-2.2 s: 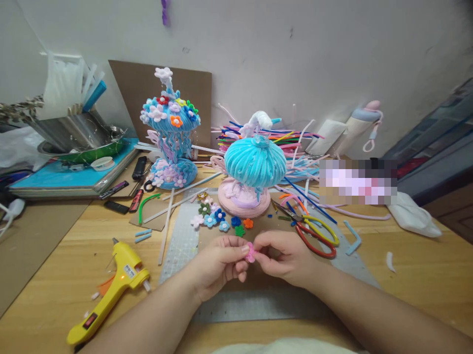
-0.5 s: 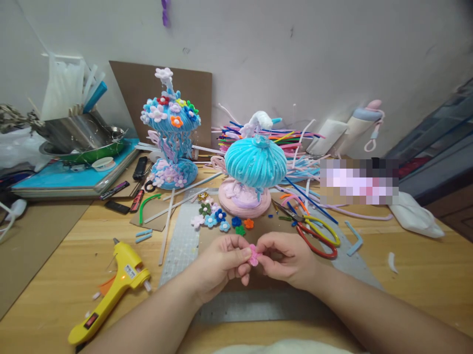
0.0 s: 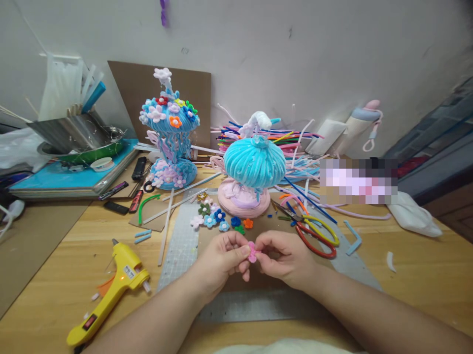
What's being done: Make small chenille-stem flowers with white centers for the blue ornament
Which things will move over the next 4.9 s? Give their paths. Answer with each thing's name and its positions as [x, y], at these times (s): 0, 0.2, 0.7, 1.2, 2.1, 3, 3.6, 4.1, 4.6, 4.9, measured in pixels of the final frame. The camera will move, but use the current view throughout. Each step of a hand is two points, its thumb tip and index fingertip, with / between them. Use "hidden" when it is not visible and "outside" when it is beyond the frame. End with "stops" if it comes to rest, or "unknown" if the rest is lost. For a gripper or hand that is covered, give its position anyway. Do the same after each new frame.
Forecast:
small pink chenille-stem flower: [252, 253] [249, 240] [249, 245] [251, 255] [249, 244] [249, 243] [250, 243] [253, 240] [251, 239] [249, 242]
left hand: [257, 247]/[251, 251] [254, 239]/[251, 243] [256, 240]/[250, 246] [258, 251]/[248, 250] [254, 241]/[250, 248] [252, 239]/[245, 240] [254, 241]/[248, 239] [257, 241]/[248, 244] [252, 242]/[249, 247] [248, 247]/[250, 251]
right hand: [255, 255]/[254, 257] [253, 248]/[250, 247] [249, 242]/[251, 248] [250, 252]/[253, 260] [253, 242]/[252, 242] [249, 244]/[250, 244] [254, 243]/[254, 242] [251, 243]/[252, 244] [249, 243]/[251, 244] [245, 243]/[248, 250]

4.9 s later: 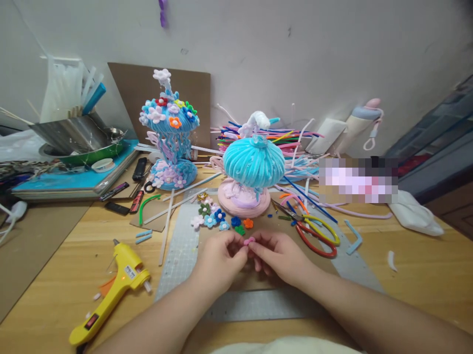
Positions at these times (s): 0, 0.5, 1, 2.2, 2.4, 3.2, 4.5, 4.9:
small pink chenille-stem flower: [249, 242] [250, 244] [250, 247] [250, 251] [248, 252] [250, 242] [250, 242] [250, 248]
left hand: [248, 246]/[250, 250] [250, 246]/[248, 252] [246, 249]/[243, 257] [246, 252]/[244, 260] [246, 252]/[244, 259] [249, 244]/[248, 251] [252, 240]/[247, 246] [250, 248]/[248, 253]
right hand: [245, 243]/[248, 250] [246, 246]/[251, 253] [249, 251]/[254, 259] [250, 252]/[255, 261] [250, 253]/[255, 262] [247, 244]/[249, 247] [247, 244]/[251, 245] [248, 248]/[251, 255]

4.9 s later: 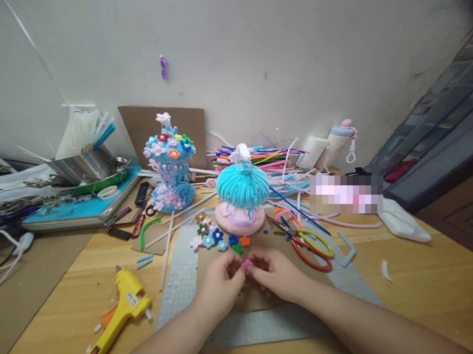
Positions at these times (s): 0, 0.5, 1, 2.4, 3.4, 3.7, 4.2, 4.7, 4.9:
small pink chenille-stem flower: [248, 265] [246, 266] [247, 269] [247, 265] [245, 256] [245, 259] [247, 262] [247, 265] [248, 260]
left hand: [247, 265]/[247, 271] [243, 272]/[246, 280] [244, 272]/[244, 280] [248, 264]/[244, 269] [246, 255]/[242, 261] [248, 260]/[243, 266] [246, 263]/[248, 268] [245, 268]/[245, 277] [247, 261]/[246, 266]
right hand: [246, 266]/[249, 273] [247, 269]/[249, 278] [250, 273]/[256, 282] [246, 264]/[245, 268] [245, 255]/[243, 259] [243, 260]/[247, 270] [246, 264]/[250, 274] [247, 268]/[252, 281] [246, 264]/[248, 273]

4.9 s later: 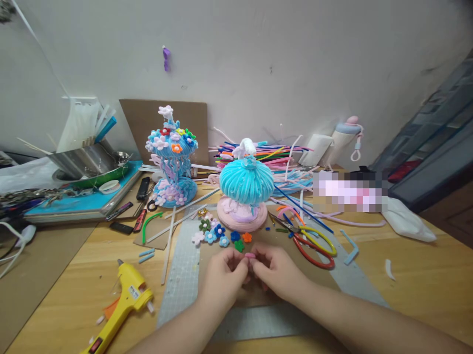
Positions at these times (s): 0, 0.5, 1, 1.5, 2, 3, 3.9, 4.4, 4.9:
small pink chenille-stem flower: [250, 257] [248, 254] [247, 255] [249, 254] [248, 264] [249, 257] [253, 251] [253, 268] hidden
left hand: [249, 258]/[248, 263] [251, 250]/[244, 256] [252, 254]/[243, 260] [250, 250]/[245, 258] [249, 264]/[247, 268] [248, 258]/[247, 262] [247, 251]/[243, 253] [242, 255]/[241, 259] [253, 254]/[255, 276]
right hand: [248, 261]/[250, 270] [246, 254]/[250, 265] [247, 253]/[250, 263] [246, 251]/[249, 262] [249, 262]/[252, 273] [247, 259]/[251, 270] [250, 249]/[251, 257] [253, 268]/[255, 279] [261, 257]/[259, 260]

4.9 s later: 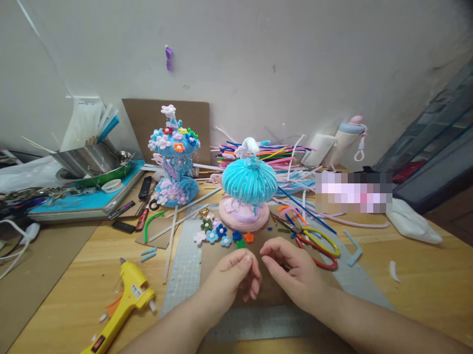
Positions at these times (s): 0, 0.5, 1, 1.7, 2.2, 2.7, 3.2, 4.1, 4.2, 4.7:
small pink chenille-stem flower: hidden hidden hidden [254, 274] [254, 274] [255, 260] [254, 267] [250, 264] stops
left hand: [256, 254]/[257, 275] [262, 261]/[261, 284] [264, 266]/[261, 290] [251, 259]/[248, 256] [241, 263]/[246, 262] [252, 267]/[252, 269] stops
right hand: [264, 256]/[262, 260] [260, 267]/[261, 271] [260, 272]/[264, 273] [269, 242]/[271, 251] [257, 275]/[258, 274] [253, 259]/[256, 262] [252, 264]/[255, 267] [257, 268]/[260, 277] [258, 266]/[259, 276] [254, 262]/[258, 269]

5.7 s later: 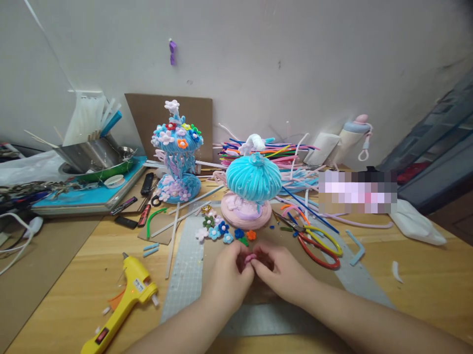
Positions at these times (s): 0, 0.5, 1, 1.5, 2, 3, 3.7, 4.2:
left hand: [251, 260]/[252, 261] [251, 252]/[250, 255] [252, 263]/[251, 269] [250, 251]/[249, 259] [253, 250]/[249, 258] [250, 268]/[251, 277] [253, 257]/[250, 259] [255, 259]/[251, 260]
right hand: [253, 259]/[251, 265] [251, 253]/[254, 264] [255, 264]/[261, 275] [251, 252]/[252, 259] [251, 252]/[252, 260] [255, 267]/[264, 279] [252, 259]/[254, 267] [253, 261]/[255, 273]

